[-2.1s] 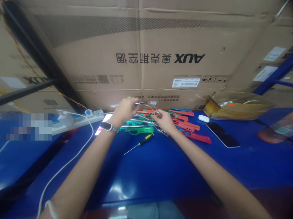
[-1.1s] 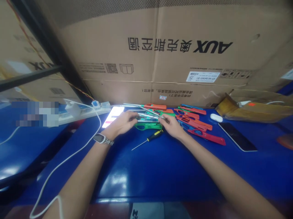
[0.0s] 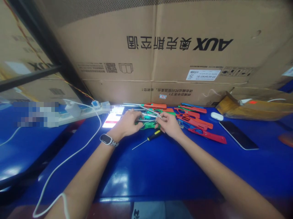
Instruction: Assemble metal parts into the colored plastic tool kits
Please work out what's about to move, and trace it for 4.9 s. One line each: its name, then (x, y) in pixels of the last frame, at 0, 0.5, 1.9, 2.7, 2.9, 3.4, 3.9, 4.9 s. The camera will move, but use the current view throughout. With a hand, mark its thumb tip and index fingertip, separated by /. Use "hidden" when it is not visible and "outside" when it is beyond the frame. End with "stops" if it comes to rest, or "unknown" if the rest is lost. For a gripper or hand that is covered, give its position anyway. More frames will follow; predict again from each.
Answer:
green plastic lighter shell: (148, 126) (148, 126) (143, 125) (138, 126) (137, 126) (145, 124) stops
left hand: (141, 123)/(143, 120) (143, 117)/(145, 114) (140, 116)/(141, 119) (137, 117)/(138, 121) (137, 116)/(138, 120) (139, 114)/(142, 113) (147, 113)/(151, 114) (142, 108)/(149, 116)
right hand: (154, 118)/(159, 121) (154, 117)/(156, 112) (157, 119)/(151, 118) (149, 126)/(146, 123) (143, 125)/(143, 122) (146, 118)/(147, 120) (158, 120)/(157, 122) (152, 118)/(156, 125)

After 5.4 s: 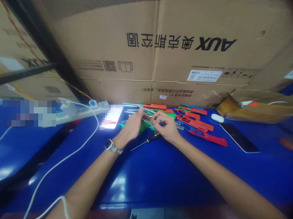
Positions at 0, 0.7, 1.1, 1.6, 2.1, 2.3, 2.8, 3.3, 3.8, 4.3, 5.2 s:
left hand: (142, 107)/(151, 119) (137, 106)/(150, 118) (138, 107)/(151, 118) (152, 116)/(151, 125) (150, 115)/(152, 121) (149, 116)/(152, 116) (151, 115)/(154, 111) (148, 124)/(150, 118) (150, 122)/(145, 126) (145, 120)/(144, 121) (143, 123)/(142, 123)
right hand: (152, 121)/(158, 128) (147, 125)/(147, 126) (151, 124)/(151, 128) (149, 125)/(149, 126) (149, 125)/(148, 128) (149, 125)/(149, 128) (150, 126)/(148, 122) (149, 125)/(150, 125) (153, 127)/(150, 115) (156, 123)/(156, 123) (159, 123)/(157, 117)

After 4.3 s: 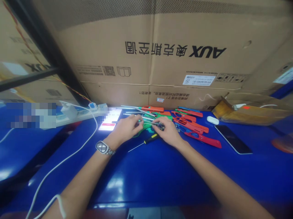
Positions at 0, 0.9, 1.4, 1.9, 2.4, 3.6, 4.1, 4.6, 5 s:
metal lighter tube with wired igniter: (147, 122) (146, 122) (141, 122) (143, 124) (137, 127) (140, 125) (142, 126) (140, 127) (137, 127)
left hand: (143, 122)/(141, 124) (141, 125)/(140, 125) (137, 130)/(138, 129) (137, 131)/(137, 131) (129, 134)/(132, 135) (133, 132)/(133, 133) (136, 130)/(136, 132) (132, 129)/(131, 131) (129, 129)/(129, 130)
right hand: (153, 125)/(153, 125) (156, 125)/(154, 120) (151, 122)/(149, 119) (150, 119)/(151, 117) (142, 122)/(143, 123) (148, 124)/(147, 125) (149, 126)/(149, 125) (147, 131)/(147, 130) (144, 130)/(142, 130)

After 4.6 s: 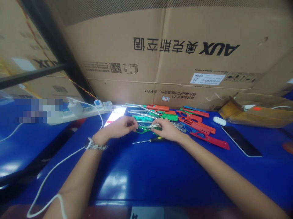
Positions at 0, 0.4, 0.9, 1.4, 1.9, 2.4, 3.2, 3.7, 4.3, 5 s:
left hand: (138, 128)/(137, 129) (134, 127)/(134, 129) (133, 128)/(135, 129) (143, 132)/(137, 129) (147, 134)/(144, 129) (145, 128)/(145, 128) (144, 129)/(145, 130) (147, 126)/(145, 123) (147, 126)/(143, 129) (148, 128)/(146, 131)
right hand: (152, 130)/(152, 128) (149, 129)/(147, 129) (148, 129)/(149, 131) (148, 128)/(150, 131) (149, 125)/(150, 127) (153, 125)/(152, 127) (151, 127)/(153, 128) (150, 124)/(154, 127) (150, 125)/(154, 129) (149, 129)/(152, 132)

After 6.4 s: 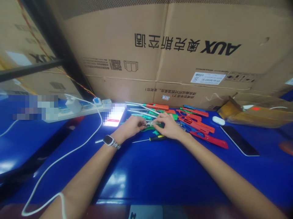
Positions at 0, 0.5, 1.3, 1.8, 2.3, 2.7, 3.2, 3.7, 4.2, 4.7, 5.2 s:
left hand: (146, 127)/(145, 128) (144, 130)/(143, 124) (139, 121)/(140, 122) (144, 119)/(141, 122) (145, 116)/(139, 122) (149, 120)/(145, 125) (152, 122)/(146, 129) (153, 124)/(149, 130) (153, 121)/(144, 129) (151, 117)/(145, 126) (154, 119)/(148, 128)
right hand: (153, 126)/(152, 125) (153, 122)/(157, 129) (159, 121)/(155, 118) (156, 128)/(153, 127) (153, 124)/(153, 119) (156, 126)/(153, 124) (153, 127)/(153, 129) (153, 130)/(154, 131) (154, 127)/(151, 125) (150, 129)/(152, 125) (152, 128)/(152, 123)

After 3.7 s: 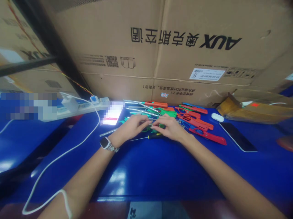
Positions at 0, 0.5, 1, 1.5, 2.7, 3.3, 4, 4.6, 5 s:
left hand: (151, 122)/(147, 128) (151, 119)/(142, 127) (150, 115)/(143, 123) (152, 117)/(146, 125) (148, 123)/(149, 125) (148, 126)/(148, 124) (149, 126)/(148, 128) (147, 127)/(147, 129) (145, 127)/(147, 126)
right hand: (151, 128)/(153, 129) (153, 125)/(150, 122) (148, 127)/(150, 123) (150, 125)/(151, 120) (152, 128)/(152, 130) (153, 126)/(151, 126) (155, 125)/(153, 125) (156, 130)/(152, 130) (154, 130)/(155, 132)

